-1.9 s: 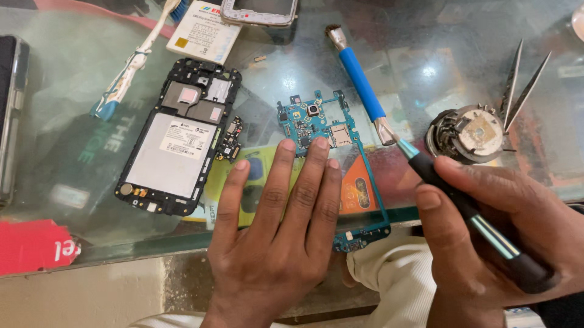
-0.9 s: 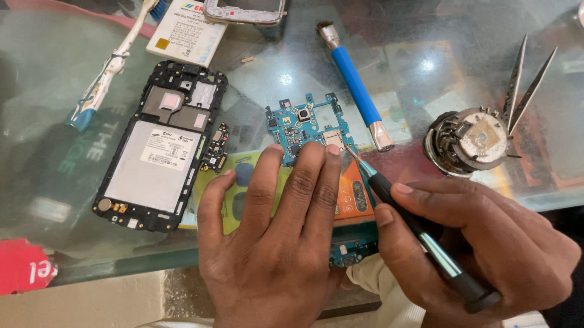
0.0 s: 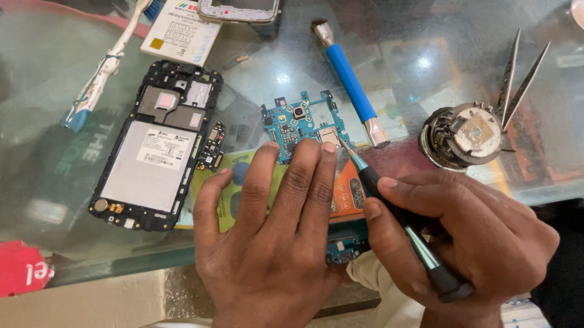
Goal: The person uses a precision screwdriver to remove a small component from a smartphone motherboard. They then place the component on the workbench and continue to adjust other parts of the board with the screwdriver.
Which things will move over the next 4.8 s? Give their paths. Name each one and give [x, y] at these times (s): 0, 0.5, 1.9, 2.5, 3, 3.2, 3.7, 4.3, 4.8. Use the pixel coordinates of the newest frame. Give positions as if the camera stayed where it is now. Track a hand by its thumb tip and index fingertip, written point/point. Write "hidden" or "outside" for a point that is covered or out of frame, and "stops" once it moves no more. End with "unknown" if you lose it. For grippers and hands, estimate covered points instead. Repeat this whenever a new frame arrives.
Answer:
black and teal precision screwdriver: [399, 217] [402, 216] [411, 211] [420, 219] [409, 222] [418, 211] [418, 210] [390, 215] [402, 209]
left hand: [349, 213]/[321, 146] [351, 215]/[321, 142] [357, 216]/[321, 145] [358, 221]/[319, 144] [354, 223]/[322, 145] [357, 220]/[319, 144] [358, 225]/[322, 144] [350, 218]/[323, 146] [349, 213]/[321, 146]
right hand: [387, 192]/[408, 181] [380, 178]/[401, 166] [390, 182]/[414, 171] [387, 185]/[414, 181] [381, 182]/[404, 173] [390, 183]/[417, 171] [383, 178]/[411, 169] [371, 193]/[390, 174] [373, 176]/[385, 154]

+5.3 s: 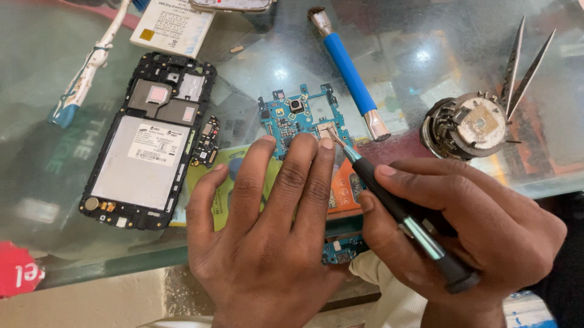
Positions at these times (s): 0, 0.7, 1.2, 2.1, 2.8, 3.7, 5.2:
black and teal precision screwdriver: [398, 210] [402, 210] [389, 214] [392, 220] [406, 225] [402, 235] [478, 234]
left hand: [344, 208]/[320, 141] [356, 217]/[317, 141] [349, 213]/[317, 144] [358, 212]/[311, 155] [349, 207]/[312, 158] [341, 213]/[311, 162] [324, 204]/[304, 176]
right hand: [373, 198]/[392, 161] [373, 190]/[395, 156] [362, 181]/[390, 158] [364, 196]/[389, 172] [358, 199]/[377, 166] [375, 215]/[398, 196] [468, 225]/[517, 212]

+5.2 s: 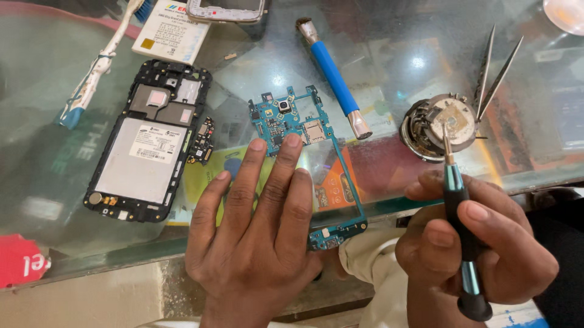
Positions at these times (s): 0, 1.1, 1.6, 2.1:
black and teal precision screwdriver: [461, 228] [440, 220] [443, 219] [446, 220]
left hand: [315, 202]/[296, 175] [344, 252]/[323, 216] [337, 237]/[326, 211] [337, 235]/[330, 214]
right hand: [451, 220]/[496, 206] [415, 204]/[454, 191] [416, 203]/[456, 200] [421, 205]/[458, 203]

